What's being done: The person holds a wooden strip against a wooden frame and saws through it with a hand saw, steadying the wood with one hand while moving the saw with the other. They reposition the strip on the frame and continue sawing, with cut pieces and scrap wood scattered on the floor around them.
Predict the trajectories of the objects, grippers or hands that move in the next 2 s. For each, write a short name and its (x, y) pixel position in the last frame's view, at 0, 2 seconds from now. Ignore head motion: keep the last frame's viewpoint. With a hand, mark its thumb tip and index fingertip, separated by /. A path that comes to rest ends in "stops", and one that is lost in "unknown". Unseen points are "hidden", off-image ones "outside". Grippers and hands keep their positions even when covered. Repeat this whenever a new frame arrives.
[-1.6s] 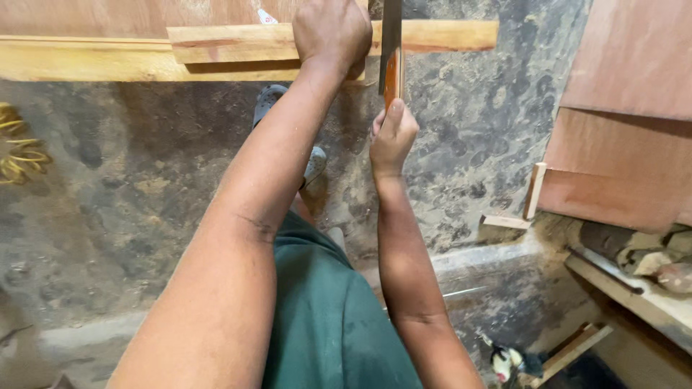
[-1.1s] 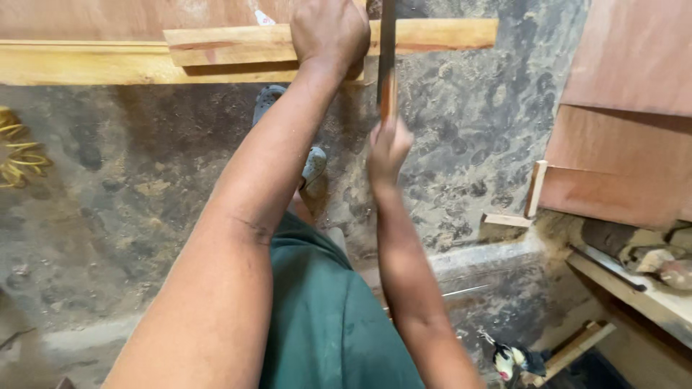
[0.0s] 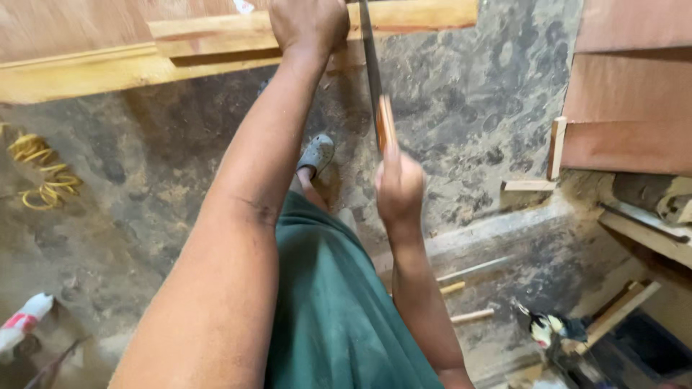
hand saw with orange wooden handle: (374, 76) (380, 129)
right hand: (391, 168)/(384, 184) (412, 228)/(399, 254)

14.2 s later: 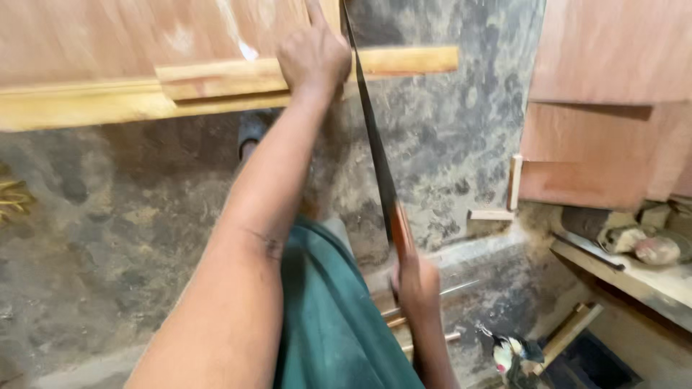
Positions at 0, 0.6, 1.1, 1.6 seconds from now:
hand saw with orange wooden handle: (378, 157) (371, 130) (375, 147) (368, 119)
left hand: (332, 31)/(327, 43) (330, 33)/(324, 45) (328, 19)/(322, 27) (327, 40)/outside
right hand: (413, 250)/(388, 253) (387, 225)/(385, 231) (405, 226)/(391, 255) (391, 187)/(376, 215)

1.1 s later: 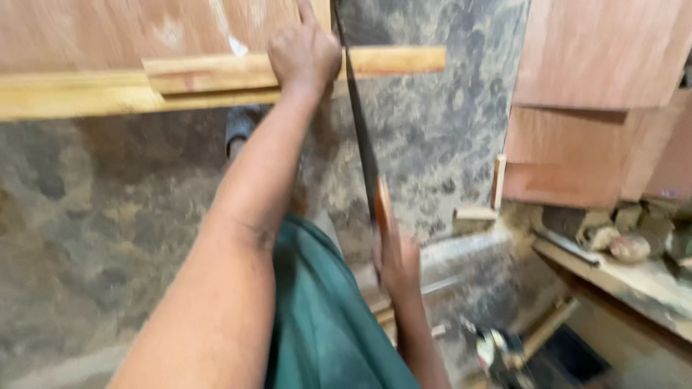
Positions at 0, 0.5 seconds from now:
hand saw with orange wooden handle: (364, 146) (358, 118)
left hand: (320, 19)/(314, 27) (319, 40)/outside
right hand: (393, 223)/(379, 251) (380, 185)/(365, 211)

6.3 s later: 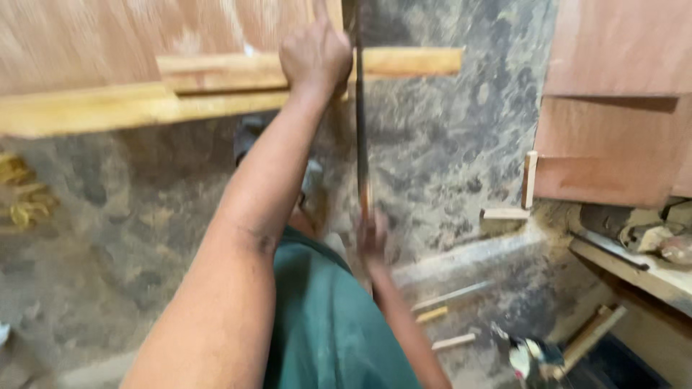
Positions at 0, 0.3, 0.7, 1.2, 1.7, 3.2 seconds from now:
hand saw with orange wooden handle: (361, 146) (362, 111) (362, 159) (363, 170) stops
left hand: (331, 28)/(318, 3) (329, 40)/outside (334, 33)/outside (330, 32)/outside stops
right hand: (372, 204)/(360, 211) (362, 172)/(359, 184) (356, 218)/(362, 200) (360, 225)/(357, 213) (367, 215)/(367, 194) (378, 216)/(367, 222)

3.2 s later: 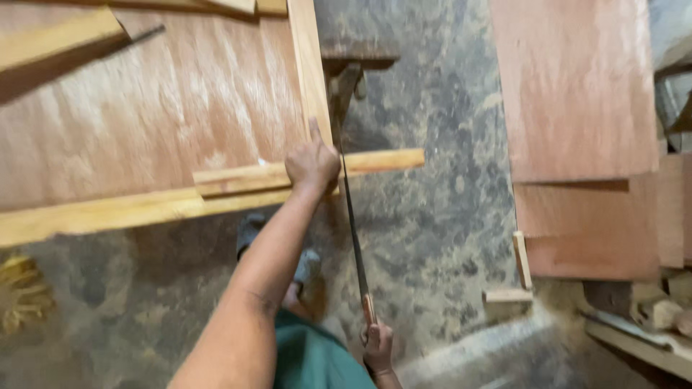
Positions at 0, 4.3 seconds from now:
left hand: (324, 147)/(309, 116) (386, 217)/(393, 186)
right hand: (373, 307)/(363, 315) (371, 359)/(350, 360)

